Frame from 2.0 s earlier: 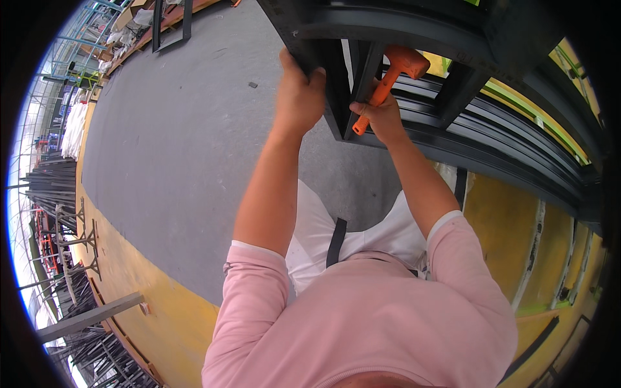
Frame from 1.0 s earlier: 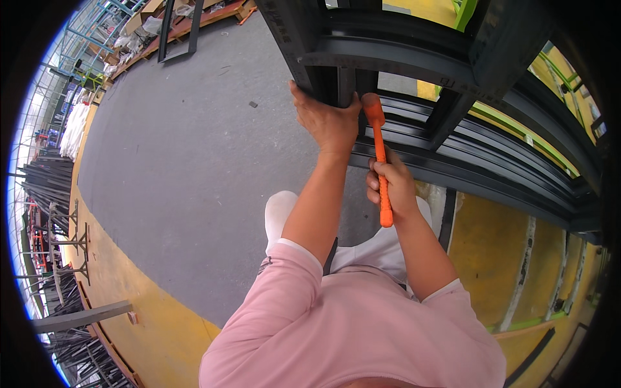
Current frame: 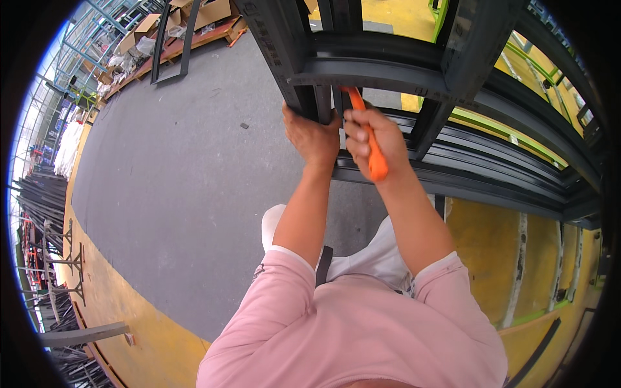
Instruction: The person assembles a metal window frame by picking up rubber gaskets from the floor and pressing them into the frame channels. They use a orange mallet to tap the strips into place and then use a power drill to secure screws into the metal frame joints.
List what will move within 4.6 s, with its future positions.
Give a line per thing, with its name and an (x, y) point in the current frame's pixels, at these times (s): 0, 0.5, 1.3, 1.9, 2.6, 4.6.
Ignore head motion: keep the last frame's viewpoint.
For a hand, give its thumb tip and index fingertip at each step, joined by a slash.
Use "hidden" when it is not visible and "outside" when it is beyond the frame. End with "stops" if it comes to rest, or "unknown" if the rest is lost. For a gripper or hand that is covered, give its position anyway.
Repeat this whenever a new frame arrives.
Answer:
orange mallet: (363, 121) (371, 127) (373, 147) (358, 132) (409, 178) (574, 247)
left hand: (334, 113)/(289, 101) (333, 115)/(289, 103) (334, 111)/(292, 104) (335, 112)/(299, 112) (335, 122)/(299, 115) (352, 280)/(437, 228)
right hand: (359, 121)/(353, 115) (364, 129)/(361, 120) (370, 172)/(370, 135) (349, 158)/(359, 117) (394, 170)/(397, 153) (552, 352)/(539, 340)

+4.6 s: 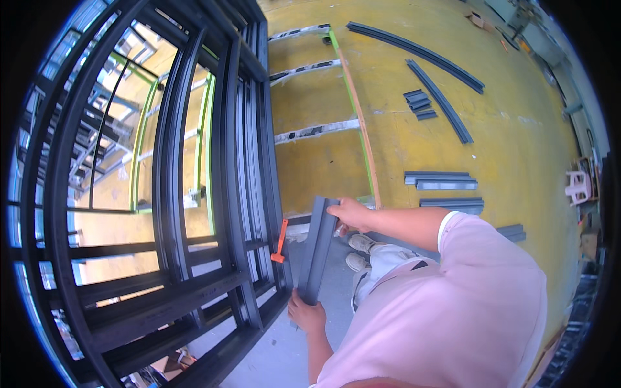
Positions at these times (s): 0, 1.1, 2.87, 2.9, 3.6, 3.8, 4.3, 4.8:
short grey metal profile: (317, 250) (374, 62) outside outside outside outside outside outside
left hand: (314, 304)/(293, 290) (339, 99)/(336, 96) outside outside outside outside outside outside
right hand: (326, 209)/(324, 212) (400, 49)/(399, 56) outside outside outside outside outside outside

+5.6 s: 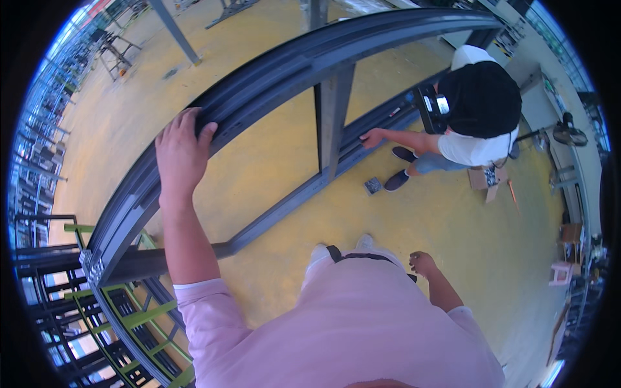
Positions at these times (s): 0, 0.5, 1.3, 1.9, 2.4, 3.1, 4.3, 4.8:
short grey metal profile: (209, 105) (272, 82) (272, 82) (272, 82) hidden hidden hidden hidden
blue cordless drill: (381, 127) (381, 127) (441, 81) (460, 91) (451, 163) (427, 177) (412, 195) (413, 200)
left hand: (210, 124)/(195, 110) (268, 124)/(273, 116) (367, 184)/(365, 178) (404, 161)/(399, 153) (437, 190)/(431, 181) (414, 181)/(405, 179) (386, 125)/(375, 112) (385, 125)/(375, 112)
right hand: (410, 260)/(410, 258) (421, 225)/(421, 220) (427, 96)/(418, 86) (436, 109)/(432, 99) (450, 141)/(451, 136) (420, 186)/(418, 188) (415, 204)/(407, 213) (414, 209)/(409, 214)

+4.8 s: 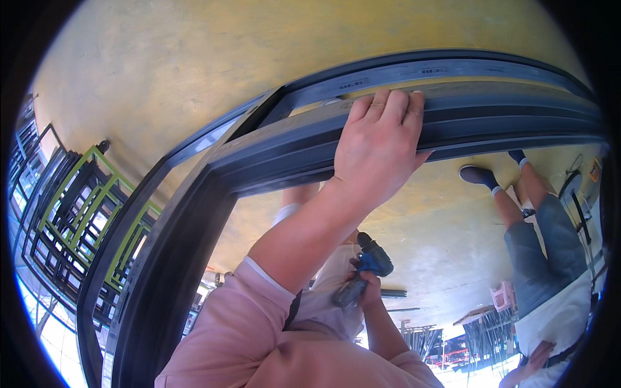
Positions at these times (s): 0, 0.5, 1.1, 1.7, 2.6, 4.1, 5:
blue cordless drill: (370, 264) (370, 264) (361, 268) (356, 261) (429, 354) (534, 282) (541, 282)
small screw: hidden hidden hidden hidden (459, 319) (574, 200) (572, 205)
left hand: (418, 152)/(420, 99) (396, 161)/(416, 152) (337, 137)/(336, 134) (328, 144)/(324, 139) (475, 316)/(464, 314) unknown
right hand: (363, 273)/(359, 259) (360, 274)/(358, 257) (351, 281)/(347, 266) (345, 268)/(348, 253) (414, 357)/(428, 349) (528, 290)/(537, 263) (535, 291)/(541, 266)

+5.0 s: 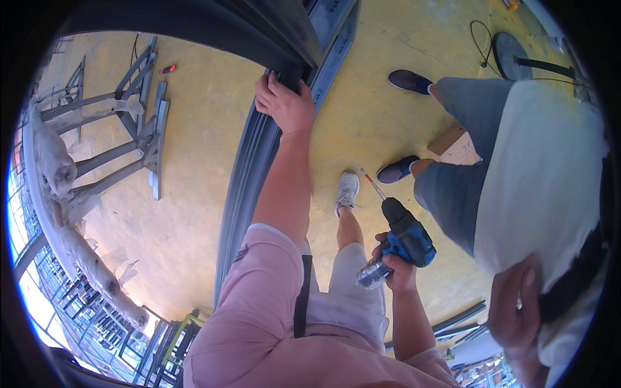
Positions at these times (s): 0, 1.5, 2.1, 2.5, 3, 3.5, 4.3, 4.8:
blue cordless drill: (406, 242) (346, 181) (339, 177) (358, 189) (346, 175) (340, 176) (341, 147) (319, 145)
small screw: (364, 171) (284, 120) (264, 116) (297, 125) (294, 117) (300, 122) (300, 115) (294, 113)
black rubber gasket: hidden (273, 195) (263, 163) (265, 160) (267, 162) (270, 162) (280, 163) (287, 162)
left hand: (298, 86)/(274, 76) (257, 200)/(263, 205) (234, 141)/(216, 133) (280, 134)/(256, 131) (278, 137)/(254, 129) (277, 136)/(254, 127) (284, 136)/(263, 128) (286, 140)/(266, 126)
right hand: (386, 259)/(385, 236) (333, 204)/(342, 187) (324, 202)/(321, 174) (342, 212)/(340, 184) (331, 196)/(330, 174) (328, 197)/(336, 181) (333, 175)/(345, 144) (322, 163)/(323, 119)

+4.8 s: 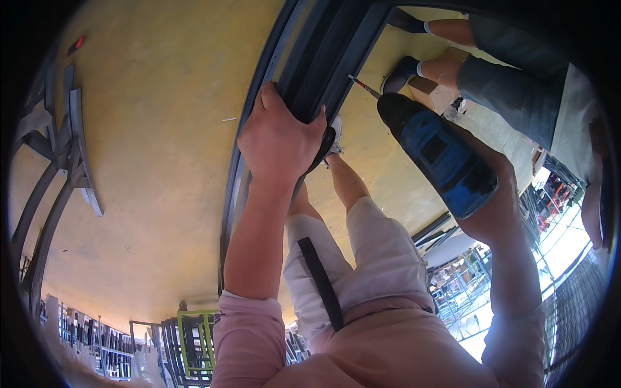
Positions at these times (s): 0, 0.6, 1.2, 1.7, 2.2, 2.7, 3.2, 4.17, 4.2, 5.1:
blue cordless drill: (439, 157) (437, 157) (437, 154) (436, 145) (429, 142) (437, 151) (398, 232) (383, 237) (382, 237) (374, 232)
black rubber gasket: (325, 145) (324, 151) (322, 152) (322, 152) (322, 153) (327, 150) (291, 131) (291, 85) stops
left hand: (316, 111)/(273, 89) (315, 115)/(271, 89) (315, 114)/(272, 90) (313, 115)/(270, 91) (311, 115)/(272, 93) (316, 110)/(278, 70) (307, 100)/(273, 51) (336, 103)/(341, 77) (341, 103)/(347, 78) (243, 53)/(232, 51)
right hand: (439, 180)/(451, 123) (437, 177)/(444, 124) (439, 173)/(441, 124) (439, 164)/(440, 120) (433, 156)/(428, 111) (437, 165)/(438, 123) (395, 244)/(385, 234) (381, 246)/(370, 239) (381, 246)/(369, 239) (372, 243)/(361, 234)

